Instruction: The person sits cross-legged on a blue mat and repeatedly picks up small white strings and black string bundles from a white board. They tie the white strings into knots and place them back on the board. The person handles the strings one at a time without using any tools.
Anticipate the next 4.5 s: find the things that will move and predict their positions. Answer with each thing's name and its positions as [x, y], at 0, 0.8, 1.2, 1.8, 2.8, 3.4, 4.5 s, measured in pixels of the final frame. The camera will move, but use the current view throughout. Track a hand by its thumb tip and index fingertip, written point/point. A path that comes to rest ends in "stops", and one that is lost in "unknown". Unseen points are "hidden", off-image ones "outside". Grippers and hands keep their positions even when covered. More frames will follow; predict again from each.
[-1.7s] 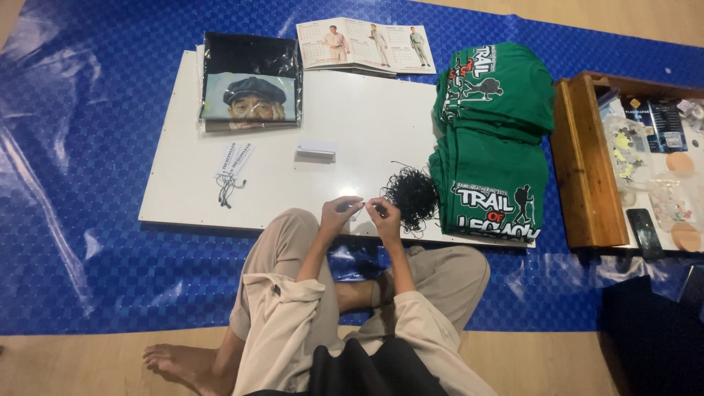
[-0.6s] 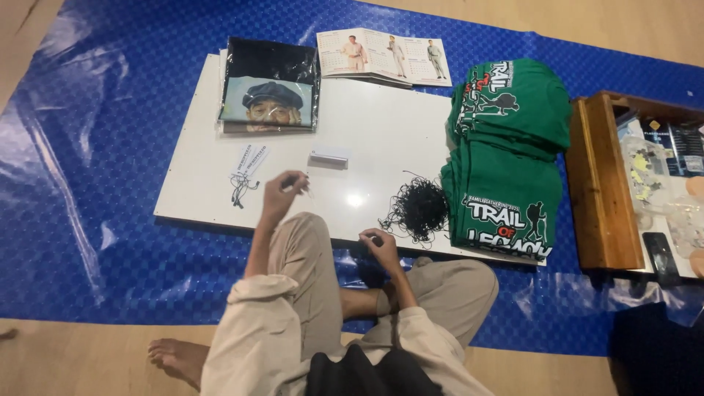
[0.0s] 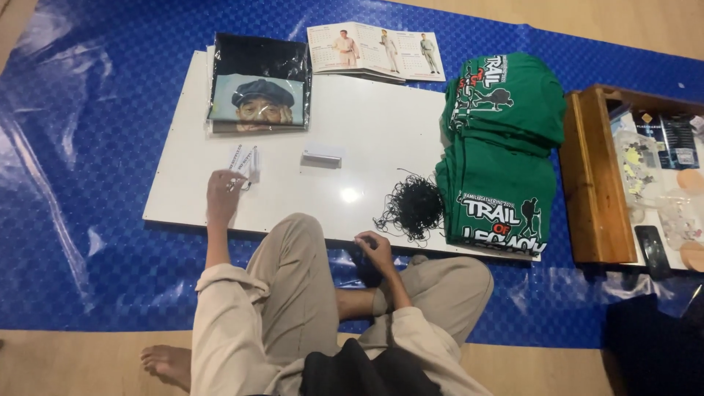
white paper tag with black string: [254, 165] [243, 163] [229, 136] [232, 159] [231, 161] [231, 161] [241, 159]
left hand: [242, 178]/[240, 175] [232, 131]/[231, 128] [232, 171]/[231, 168] [233, 199]/[236, 188] [228, 199]/[224, 196] [230, 196]/[217, 191] [242, 174]/[221, 155]

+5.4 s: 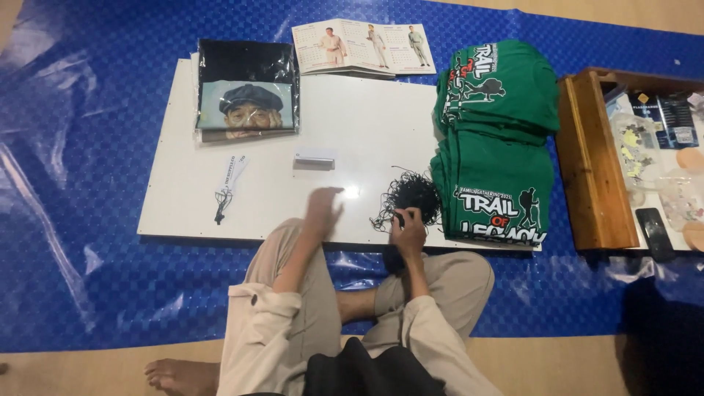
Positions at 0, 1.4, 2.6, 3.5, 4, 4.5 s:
black string fastener: hidden [372, 221] [374, 208] [371, 203] stops
left hand: [343, 205]/[342, 188] [373, 223]/[372, 219] [370, 207]/[364, 197] [352, 196]/[350, 193] [336, 181]/[329, 167] [299, 169]/[306, 146]
right hand: [394, 218]/[395, 213] [375, 223]/[376, 222] [380, 219]/[385, 206] [392, 209]/[388, 207] [388, 218]/[386, 212] [373, 222]/[373, 216]

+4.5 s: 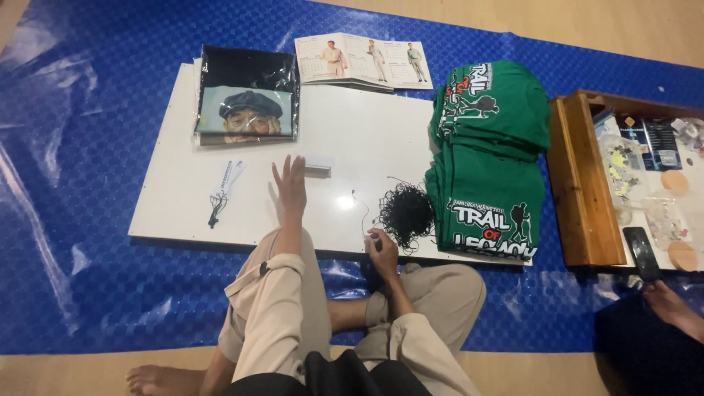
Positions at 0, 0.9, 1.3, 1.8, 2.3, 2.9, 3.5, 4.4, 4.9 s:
white paper tag: hidden [316, 161] [316, 161] [314, 160] [316, 162] [322, 205] [341, 218] [348, 226] [349, 226]
left hand: [295, 181]/[303, 160] [296, 175]/[301, 164] [294, 174]/[300, 164] [295, 166]/[296, 166] [301, 170]/[302, 168] [331, 201]/[324, 193] [349, 213]/[343, 214] [354, 216]/[354, 217] [358, 219]/[358, 215]
right hand: [366, 237]/[367, 231] [367, 237]/[367, 232] [367, 237]/[367, 233] [367, 237]/[368, 233] [366, 236]/[365, 235] [370, 238]/[363, 233] [362, 221]/[362, 215] [355, 224]/[357, 223] [358, 219]/[360, 217]

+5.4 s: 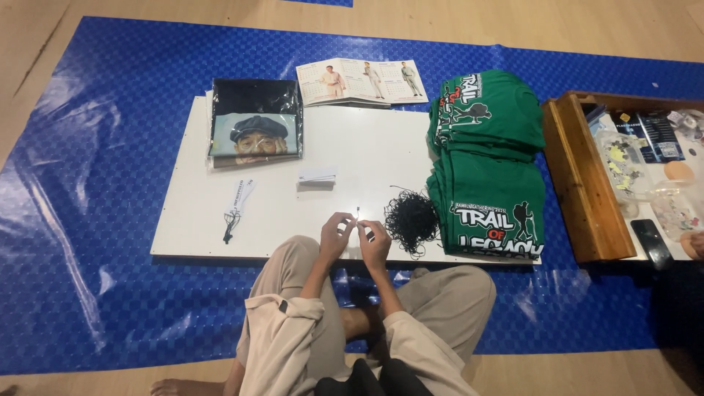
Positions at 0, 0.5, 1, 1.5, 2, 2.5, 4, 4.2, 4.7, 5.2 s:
white paper tag: [352, 230] [344, 223] [336, 218] [334, 220] [352, 229] [355, 231] [355, 233] stops
left hand: [355, 220]/[354, 218] [331, 208]/[332, 208] [321, 205]/[323, 205] [323, 205]/[324, 207] [339, 211]/[337, 211] [353, 217]/[352, 215] [361, 223]/[355, 218] [363, 224]/[360, 218] [361, 222]/[358, 219] [336, 209]/[338, 208]
right hand: [359, 225]/[359, 222] [367, 229]/[369, 227] [385, 223]/[387, 221] [389, 220]/[391, 216] [374, 221]/[374, 217] [370, 220]/[370, 217] [360, 222]/[361, 219] [361, 222]/[361, 219] [359, 225]/[360, 213] [345, 232]/[346, 231]

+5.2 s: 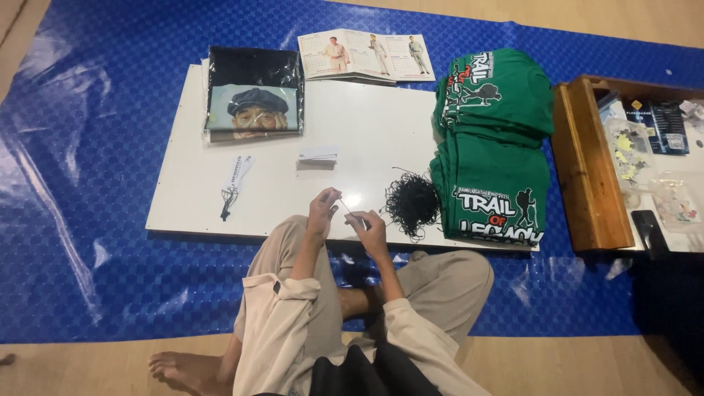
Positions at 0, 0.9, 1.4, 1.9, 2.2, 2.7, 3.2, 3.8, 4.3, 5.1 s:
black string fastener: [344, 206] [337, 199] [288, 175] [237, 156] [230, 196] [232, 202] stops
white paper tag: [357, 221] [356, 211] [292, 182] [237, 140] [237, 170] stops
black string fastener: hidden hidden hidden hidden hidden hidden hidden [376, 221] [390, 209] [374, 221]
left hand: [337, 192]/[339, 190] [326, 188]/[328, 191] [295, 169]/[291, 167] [240, 158]/[241, 154] [239, 197]/[237, 191] [270, 192]/[267, 187] [363, 230]/[363, 220] [368, 218]/[367, 215] [377, 258]/[350, 250] [353, 227]/[350, 224]
right hand: [345, 216]/[346, 215] [361, 217]/[362, 215] [362, 218]/[363, 218] [362, 219]/[363, 220] [363, 220]/[363, 220] [366, 219]/[366, 218] [379, 214]/[383, 211] [374, 220]/[374, 217] [391, 210]/[385, 209] [421, 204]/[416, 200]

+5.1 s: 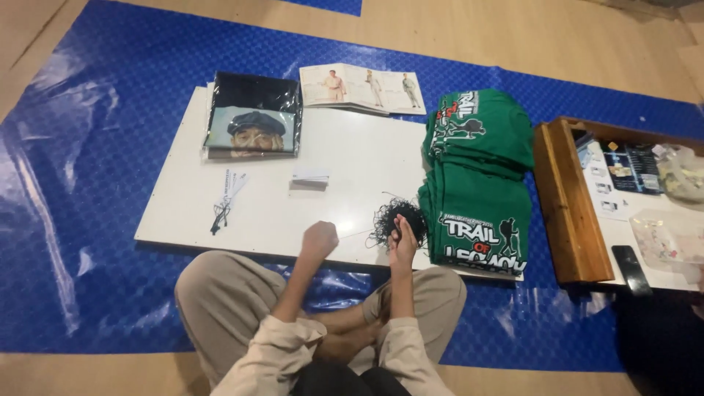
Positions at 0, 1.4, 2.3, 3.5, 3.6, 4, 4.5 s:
left hand: [337, 238]/[334, 236] [303, 181]/[310, 176] [299, 181]/[306, 177] [301, 178]/[305, 176] [301, 178]/[306, 176] [299, 177]/[305, 174] [310, 185]/[316, 183]
right hand: [403, 218]/[398, 214] [373, 219]/[375, 218] [373, 218]/[374, 219] [370, 220]/[371, 220] stops

